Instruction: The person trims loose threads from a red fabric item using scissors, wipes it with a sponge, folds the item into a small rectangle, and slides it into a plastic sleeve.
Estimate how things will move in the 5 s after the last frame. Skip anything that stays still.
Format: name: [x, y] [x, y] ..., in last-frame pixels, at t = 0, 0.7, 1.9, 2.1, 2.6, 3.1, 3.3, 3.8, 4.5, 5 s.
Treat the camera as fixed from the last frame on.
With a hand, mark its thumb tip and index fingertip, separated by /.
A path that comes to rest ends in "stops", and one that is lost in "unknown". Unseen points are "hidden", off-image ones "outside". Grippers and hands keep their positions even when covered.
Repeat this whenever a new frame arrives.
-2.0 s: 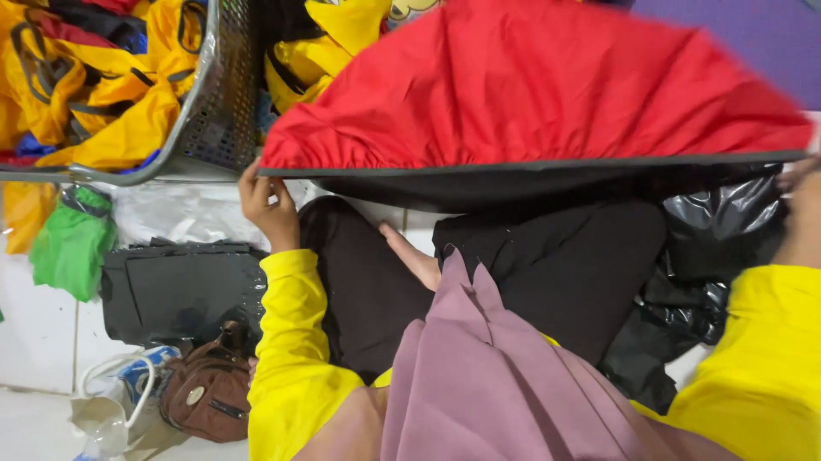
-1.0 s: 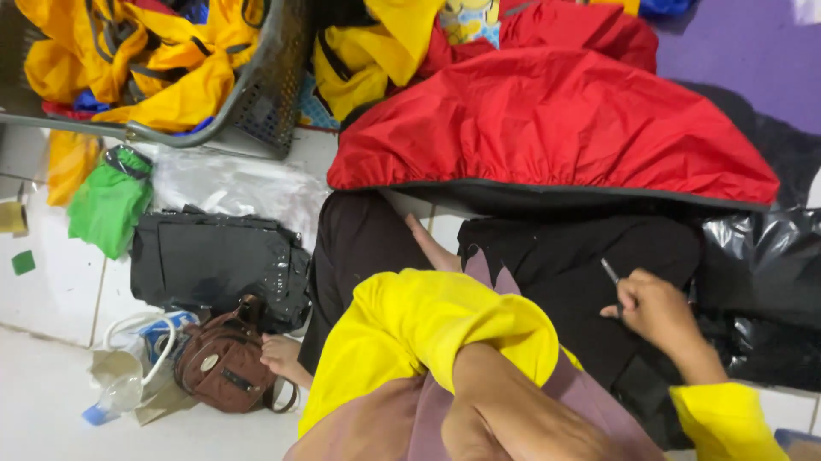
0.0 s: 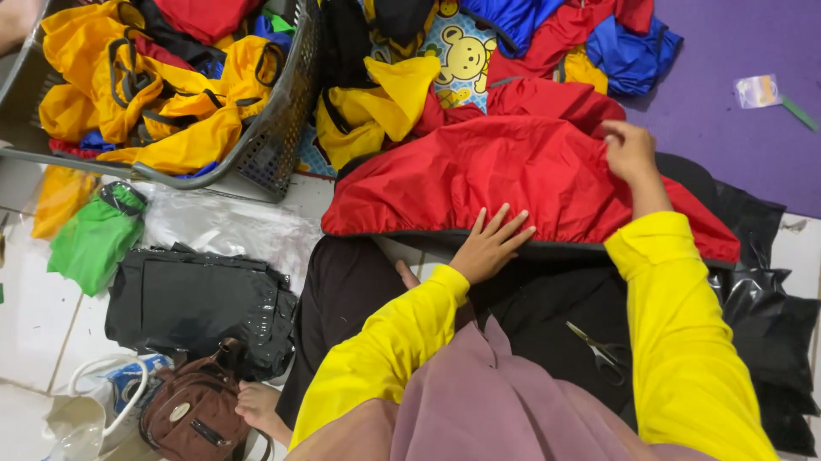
red fabric cover: [513, 182] [499, 186] [549, 208] [549, 208] [528, 186] [488, 176] [470, 181] [465, 173] [485, 175] [483, 165]
yellow sponge: hidden [583, 144] [609, 187] [614, 189] [604, 179] [564, 133] [480, 193] [450, 179] [474, 160] [626, 210]
left hand: [514, 254]/[535, 230] [512, 247]/[529, 223] [544, 312]/[563, 276] [542, 322]/[565, 282] [507, 236]/[511, 208] [490, 215]/[488, 199] [472, 207]/[463, 181] [463, 207]/[424, 175] [467, 211]/[417, 178] [362, 213]/[346, 232]
right hand: [608, 139]/[599, 125] [592, 165]/[601, 152] [603, 197]/[621, 197] [607, 199]/[625, 199] [609, 197]/[616, 179] [555, 151]/[563, 140] [484, 200]/[489, 196] [454, 187]/[462, 183] [481, 172]/[485, 167] [602, 211]/[622, 202]

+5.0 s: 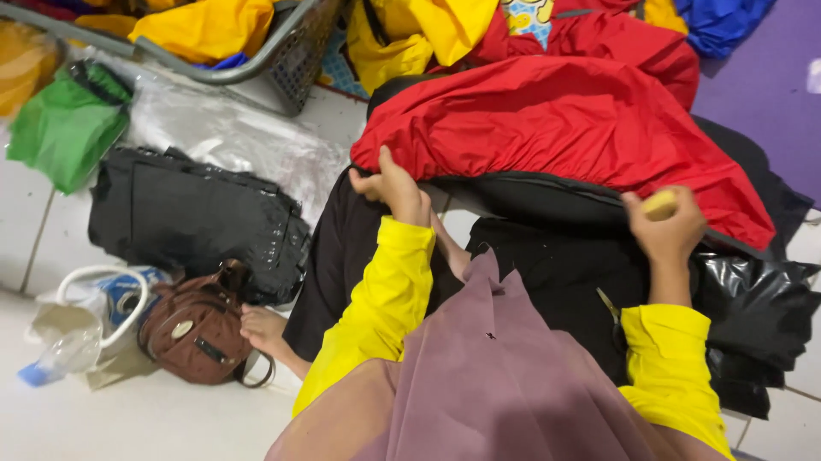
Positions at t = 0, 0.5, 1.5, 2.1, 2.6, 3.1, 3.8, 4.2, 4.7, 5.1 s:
red fabric cover: [558, 128] [562, 143] [524, 127] [577, 144] [534, 150] [546, 162] [568, 158] [548, 160] [570, 153] [556, 169]
yellow sponge: [659, 204] [648, 216] [619, 242] [743, 239] [698, 237] [708, 287] [752, 221] [739, 235] [721, 253] [676, 247]
left hand: [383, 152]/[357, 169] [377, 141]/[390, 141] [341, 112]/[338, 113] [415, 114]/[405, 85] [564, 219]/[588, 169] [560, 208]/[576, 158] [553, 204]/[570, 163] [548, 205]/[560, 165] [559, 238]/[572, 189] [535, 229]/[555, 214]
right hand: [633, 200]/[658, 195] [626, 216]/[638, 209] [605, 245]/[607, 236] [720, 235]/[727, 226] [699, 224]/[697, 224] [705, 276]/[680, 261] [746, 222]/[744, 210] [691, 237]/[686, 238] [713, 251]/[711, 247] [658, 244]/[667, 235]

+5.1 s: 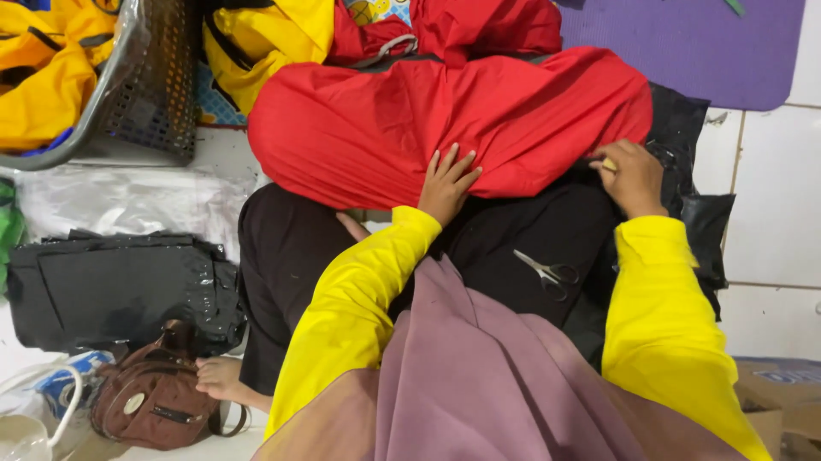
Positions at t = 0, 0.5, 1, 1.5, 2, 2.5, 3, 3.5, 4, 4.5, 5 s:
red fabric cover: [449, 128] [461, 128] [446, 125] [442, 135] [442, 130] [448, 129] [444, 127] [450, 127] [449, 123] [439, 131] [429, 122]
yellow sponge: [609, 164] [627, 169] [577, 150] [514, 127] [556, 113] [635, 107] [630, 98] [468, 100] [435, 107] [611, 79] [405, 60]
left hand: [470, 187]/[482, 167] [407, 152]/[394, 115] [432, 163]/[417, 113] [446, 172]/[444, 127] [457, 181]/[446, 131] [458, 176]/[447, 131] [455, 176]/[445, 131] [456, 179]/[446, 134] [456, 176]/[443, 131] [420, 151]/[414, 116] [299, 94]/[284, 79]
right hand: [592, 165]/[597, 155] [620, 176]/[623, 167] [450, 170]/[447, 157] [510, 138]/[514, 123] [545, 122]/[564, 108] [612, 101]/[651, 93] [616, 92]/[641, 82] [474, 102]/[470, 94] [450, 116]/[447, 96] [611, 79]/[633, 61] [414, 70]/[422, 49]

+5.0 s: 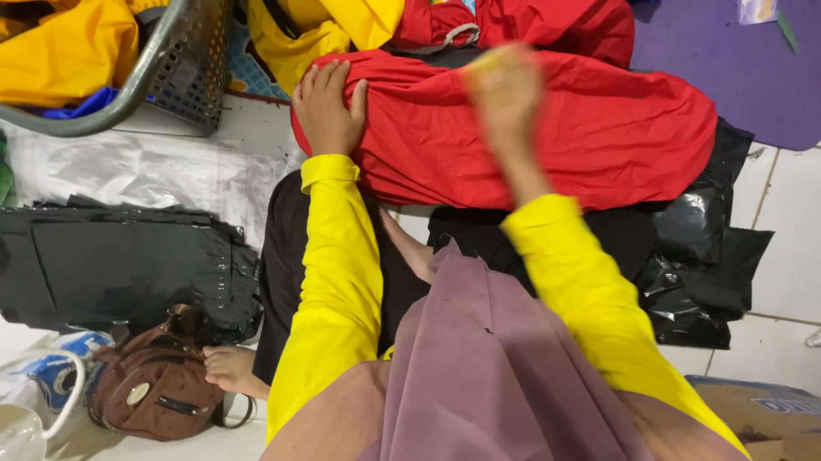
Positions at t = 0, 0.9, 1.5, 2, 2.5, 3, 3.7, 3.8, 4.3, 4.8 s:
red fabric cover: [500, 131] [481, 125] [491, 129] [493, 130] [507, 128] [518, 123] [498, 134] [501, 133] [507, 133] [502, 128]
yellow sponge: [491, 61] [386, 135] [546, 125] [691, 141] [622, 109] [492, 153] [437, 161] [507, 148] [404, 150] [716, 132]
left hand: [362, 82]/[346, 63] [381, 107]/[370, 70] [451, 131]/[452, 94] [460, 137]/[450, 93] [489, 175]/[480, 104] [473, 134]/[465, 88] [386, 164]/[320, 111] [389, 166]/[323, 109] [391, 171]/[332, 106] [387, 170]/[320, 106]
right hand: [499, 74]/[513, 53] [397, 145]/[390, 133] [566, 137]/[560, 137] [678, 143]/[703, 130] [624, 115]/[631, 109] [504, 161]/[502, 147] [450, 177]/[448, 158] [508, 159]/[513, 144] [413, 164]/[416, 136] [698, 142]/[713, 129]

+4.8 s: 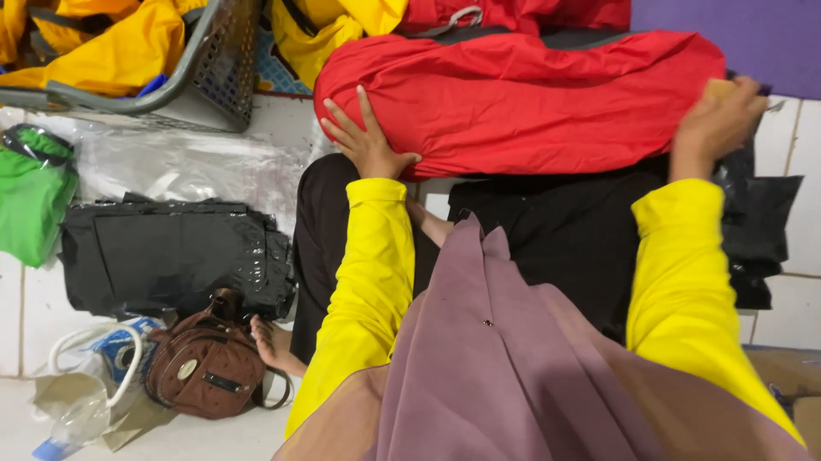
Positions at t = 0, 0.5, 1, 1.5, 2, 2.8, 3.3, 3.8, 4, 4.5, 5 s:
yellow sponge: [720, 91] [555, 97] [417, 100] [689, 97] [462, 146] [482, 121] [604, 89] [614, 67] [490, 101] [552, 72] [539, 83]
left hand: [415, 155]/[358, 92] [412, 162]/[358, 91] [411, 161]/[358, 93] [414, 162]/[361, 95] [413, 160]/[359, 91] [415, 156]/[360, 84] [439, 151]/[427, 88] [445, 129]/[434, 90] [449, 130]/[437, 91] [274, 90]/[262, 93] [269, 78]/[280, 88]
right hand: [704, 103]/[717, 88] [557, 104]/[562, 92] [422, 115]/[432, 94] [684, 100]/[686, 100] [470, 154]/[469, 134] [489, 132]/[488, 111] [596, 98]/[610, 82] [598, 73]/[620, 52] [497, 108]/[506, 87] [545, 77]/[561, 54] [535, 81]/[548, 56]

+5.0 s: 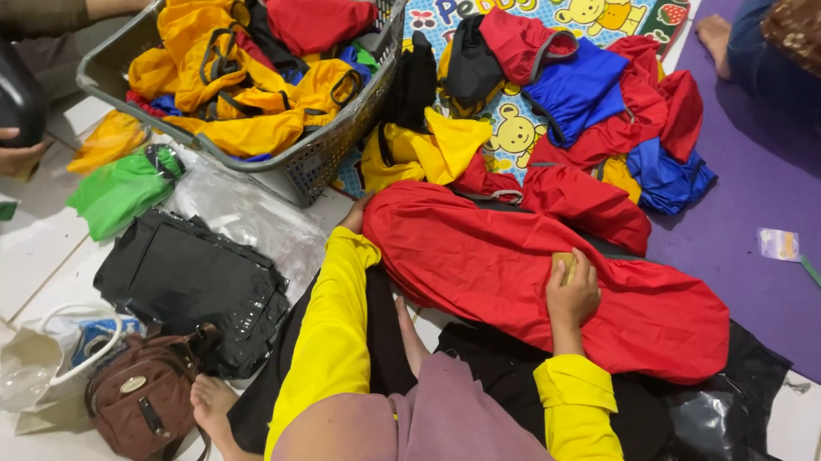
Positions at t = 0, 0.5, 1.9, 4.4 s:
red fabric cover: [541, 278] [542, 285] [548, 287] [587, 297]
yellow sponge: [563, 264] [564, 271] [569, 271] outside
left hand: [360, 191]/[366, 201] [375, 191]/[369, 201] [380, 201]/[364, 195] [433, 203]/[427, 194]
right hand: [560, 261]/[574, 246] [561, 266]/[574, 251] [560, 267]/[578, 254] outside

